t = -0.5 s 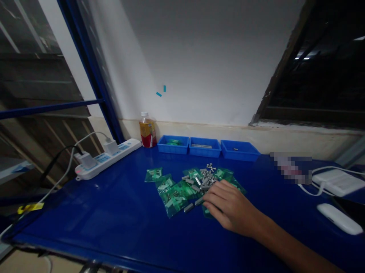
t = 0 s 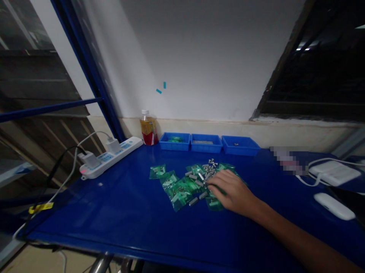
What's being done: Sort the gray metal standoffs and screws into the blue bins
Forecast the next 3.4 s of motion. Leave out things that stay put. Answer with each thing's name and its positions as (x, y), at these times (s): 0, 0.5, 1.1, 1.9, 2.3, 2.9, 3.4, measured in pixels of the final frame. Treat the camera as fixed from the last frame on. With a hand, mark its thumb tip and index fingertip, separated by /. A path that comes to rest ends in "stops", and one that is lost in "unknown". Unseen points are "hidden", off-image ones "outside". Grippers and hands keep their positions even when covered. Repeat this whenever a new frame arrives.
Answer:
gray metal standoff: (201, 176) (204, 178) (204, 174) (203, 167) (203, 167) (205, 142) (205, 141)
right hand: (211, 187)/(207, 186) (201, 177)/(202, 177) (205, 171)/(204, 172) (207, 170)/(204, 169) (204, 173)/(200, 168) (209, 142)/(207, 143) (208, 144)/(206, 146)

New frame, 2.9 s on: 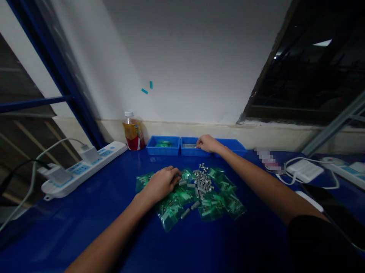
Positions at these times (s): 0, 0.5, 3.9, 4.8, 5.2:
left hand: (179, 178)/(180, 178) (177, 177)/(178, 179) (176, 189)/(177, 181) (190, 167)/(190, 173) (185, 175)/(185, 167)
right hand: (199, 146)/(197, 147) (198, 148)/(196, 150) (174, 174)/(173, 175) (193, 171)/(191, 170) (204, 142)/(203, 142)

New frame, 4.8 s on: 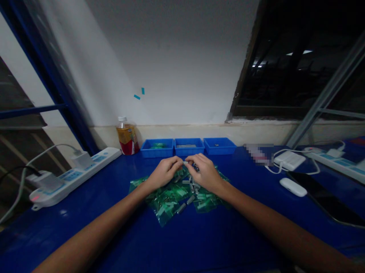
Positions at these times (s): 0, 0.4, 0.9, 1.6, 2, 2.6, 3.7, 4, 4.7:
gray metal standoff: hidden hidden hidden (185, 169) (185, 168) (198, 145) hidden hidden hidden
small green bag of parts: hidden (183, 173) (183, 173) (183, 173) (183, 173) (183, 173) (180, 170) (175, 161) hidden
left hand: (183, 162)/(184, 168) (180, 172)/(179, 166) (178, 179)/(175, 178) (183, 167)/(184, 164) (184, 171)/(187, 167) (189, 173)/(188, 166) (177, 173)/(180, 161) (173, 163)/(175, 152) (196, 177)/(195, 176)
right hand: (186, 166)/(184, 165) (197, 142)/(196, 141) (195, 144)/(194, 142) (189, 173)/(189, 173) (189, 168)/(188, 172) (196, 146)/(197, 147) (200, 147)/(198, 149) (191, 143)/(192, 144) (202, 168)/(203, 170)

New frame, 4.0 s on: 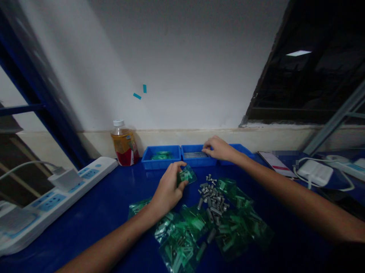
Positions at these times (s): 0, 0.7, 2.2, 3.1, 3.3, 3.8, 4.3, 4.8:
small green bag of parts: (186, 176) hidden (163, 151) stops
gray metal standoff: hidden hidden hidden (216, 202) (219, 195) (222, 149) (208, 150) hidden
left hand: (185, 181)/(186, 166) (225, 212)/(220, 205) (201, 204)/(200, 202) (217, 204)/(216, 199) (217, 196)/(215, 196) (206, 195)/(207, 195) (204, 191)/(206, 193) (204, 190)/(206, 190)
right hand: (203, 152)/(204, 154) (232, 196)/(233, 200) (218, 206)/(215, 201) (221, 205)/(218, 199) (222, 194)/(219, 192) (224, 148)/(225, 149) (207, 150)/(207, 151) (215, 194)/(209, 187)

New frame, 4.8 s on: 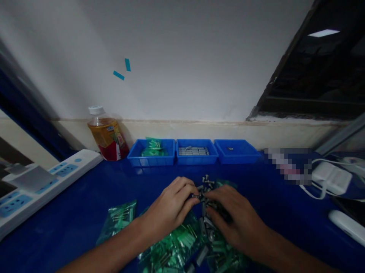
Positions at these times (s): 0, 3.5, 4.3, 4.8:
left hand: (198, 199)/(200, 198) (199, 201)/(195, 198) (199, 177)/(198, 180) (193, 174)/(193, 176)
right hand: (210, 205)/(204, 196) (235, 195)/(230, 195) (204, 181)/(202, 180) (198, 175)/(198, 172)

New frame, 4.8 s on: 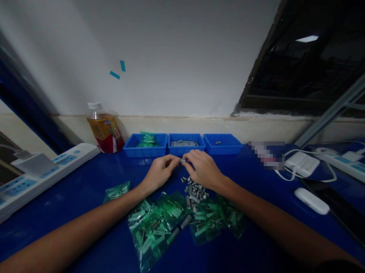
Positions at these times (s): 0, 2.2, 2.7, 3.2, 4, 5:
right hand: (185, 161)/(185, 159) (196, 188)/(203, 196) (200, 183)/(205, 191) (205, 183)/(207, 194) (195, 194)/(191, 186) (197, 170)/(196, 162)

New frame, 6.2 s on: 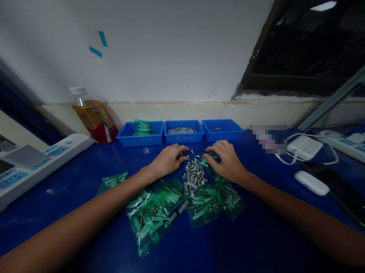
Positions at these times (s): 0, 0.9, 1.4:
left hand: (186, 158)/(189, 150) (187, 152)/(185, 159) (188, 154)/(190, 155)
right hand: (206, 154)/(207, 152) (190, 156)/(189, 157) (191, 153)/(191, 156)

